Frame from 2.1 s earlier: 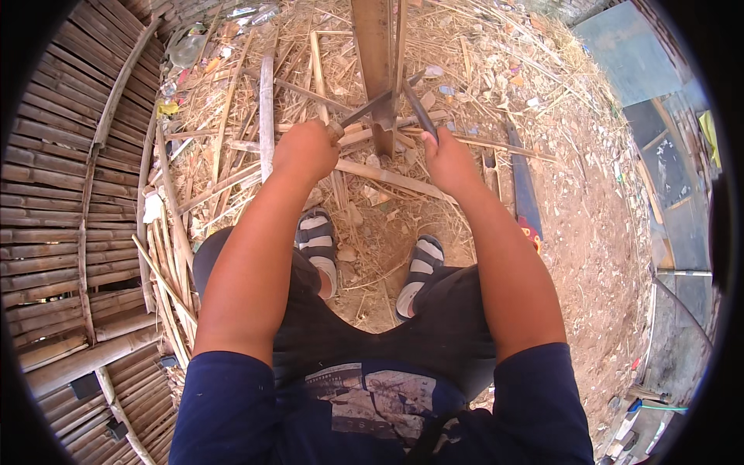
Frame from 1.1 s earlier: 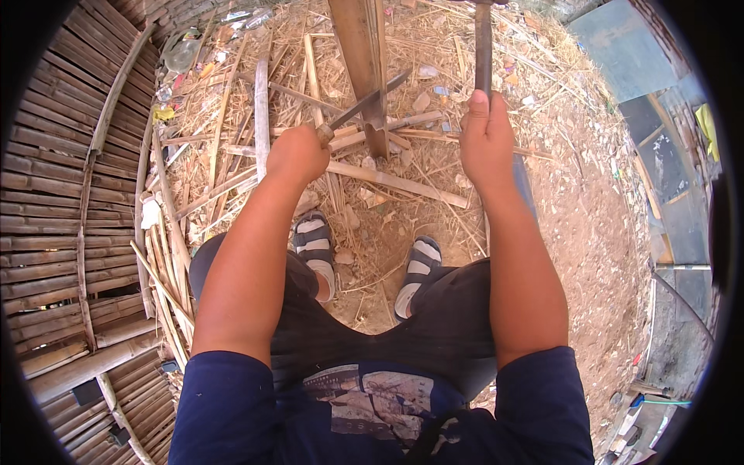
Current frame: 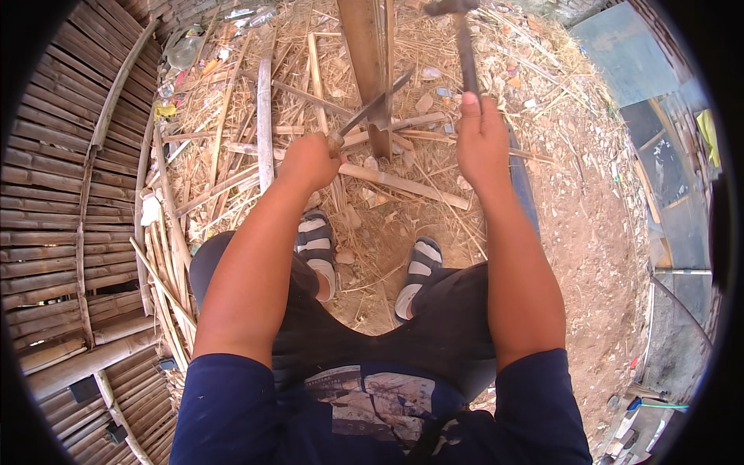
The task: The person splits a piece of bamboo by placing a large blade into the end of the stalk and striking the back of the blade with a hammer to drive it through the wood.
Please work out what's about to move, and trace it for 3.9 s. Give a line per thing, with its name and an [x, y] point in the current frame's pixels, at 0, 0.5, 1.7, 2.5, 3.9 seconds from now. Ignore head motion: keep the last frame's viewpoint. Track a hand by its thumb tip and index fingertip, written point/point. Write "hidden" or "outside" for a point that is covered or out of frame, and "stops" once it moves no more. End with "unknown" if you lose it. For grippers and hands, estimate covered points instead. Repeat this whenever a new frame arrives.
hammer: [466, 53] [427, 78] [467, 52] [456, 67] [447, 64]
right hand: [462, 97]/[464, 112] [441, 109]/[448, 123] [472, 90]/[472, 107] [452, 106]/[460, 118] [455, 99]/[460, 112]

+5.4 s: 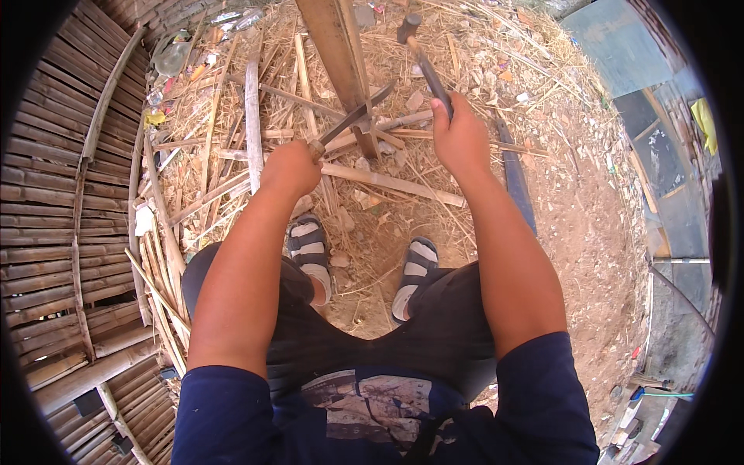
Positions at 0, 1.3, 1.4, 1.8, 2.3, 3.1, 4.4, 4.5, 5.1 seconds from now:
large knife with wooden handle: [349, 120] [350, 121] [351, 120] [353, 122] [354, 125] [361, 132] [353, 125] [354, 125] [352, 131]
hammer: [428, 70] [464, 70] [464, 55] [435, 77] [428, 66] [410, 118] [441, 65] [429, 84] [408, 114]
half-round bamboo stalk: [342, 66] [344, 72] [348, 74] [352, 74] [355, 79] [370, 77] [350, 78] [351, 78] [355, 82]
right hand: [437, 102]/[446, 106] [466, 93]/[468, 99] [462, 85]/[464, 88] [444, 98]/[443, 111] [433, 94]/[434, 104] [418, 131]/[424, 141] [438, 102]/[437, 108] [431, 115]/[434, 120] [419, 136]/[427, 135]

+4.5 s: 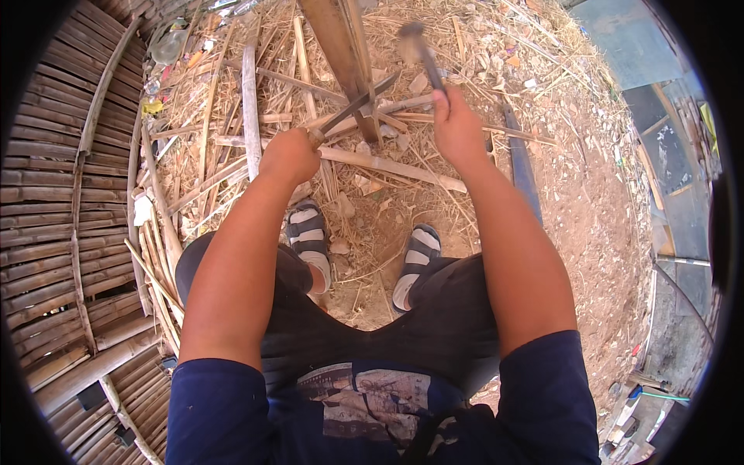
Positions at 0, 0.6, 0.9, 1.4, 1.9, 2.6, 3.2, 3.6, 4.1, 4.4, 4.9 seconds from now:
large knife with wooden handle: [350, 109] [348, 116] [346, 115] [347, 113] [347, 114] [357, 120] [349, 107] [348, 107] [353, 109] [347, 110] [355, 126]
hammer: [429, 66] [407, 98] [448, 39] [447, 43] [438, 54] [408, 107] [434, 84] [410, 107] [425, 77] [425, 84] [411, 100]
left hand: [317, 155]/[300, 149] [318, 156]/[303, 150] [317, 156]/[303, 150] [317, 156]/[301, 149] [315, 155]/[305, 150] [325, 156]/[310, 151] [319, 150]/[303, 142] [313, 149]/[306, 145] [322, 151]/[312, 148] [323, 153]/[313, 150] [333, 162]/[319, 155]
right hand: [431, 99]/[434, 104] [419, 120]/[427, 120] [455, 78]/[451, 83] [452, 84]/[450, 95] [434, 99]/[437, 109] [420, 122]/[427, 130] [441, 104]/[444, 117] [416, 124]/[423, 133] [427, 107]/[431, 120] [433, 107]/[434, 121] [416, 116]/[424, 131]

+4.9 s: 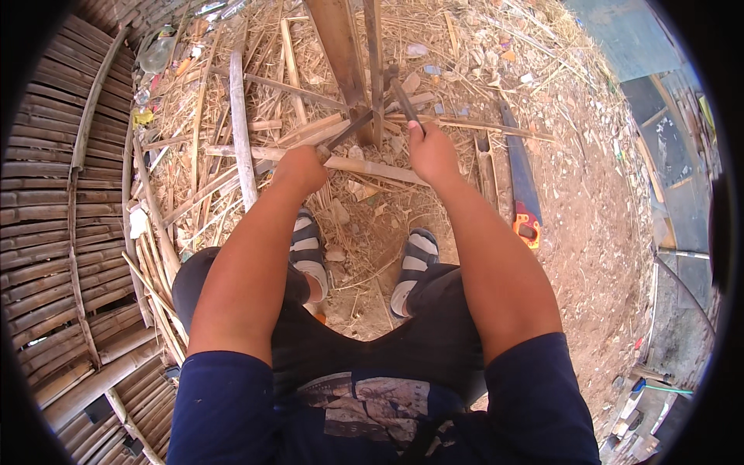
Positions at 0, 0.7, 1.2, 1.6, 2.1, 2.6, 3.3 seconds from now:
large knife with wooden handle: [348, 131] [362, 132] [363, 132] [341, 125] [341, 129] [364, 131] [351, 158]
hammer: [405, 102] [473, 43] [482, 44] [417, 83] [408, 58] [418, 83] [474, 70]
half-round bamboo stalk: [345, 63] [372, 48] [365, 49] [319, 45] [326, 44] [361, 10] [424, 78]
left hand: [326, 170]/[312, 162] [342, 173]/[322, 161] [343, 172]/[323, 161] [322, 165]/[306, 159] [328, 166]/[310, 159] [337, 161]/[333, 157] [319, 190]/[308, 182]
right hand: [410, 120]/[420, 134] [428, 64]/[447, 73] [440, 61]/[456, 74] [421, 114]/[427, 123] [413, 96]/[417, 109] [421, 97]/[415, 114] [458, 87]/[457, 101]

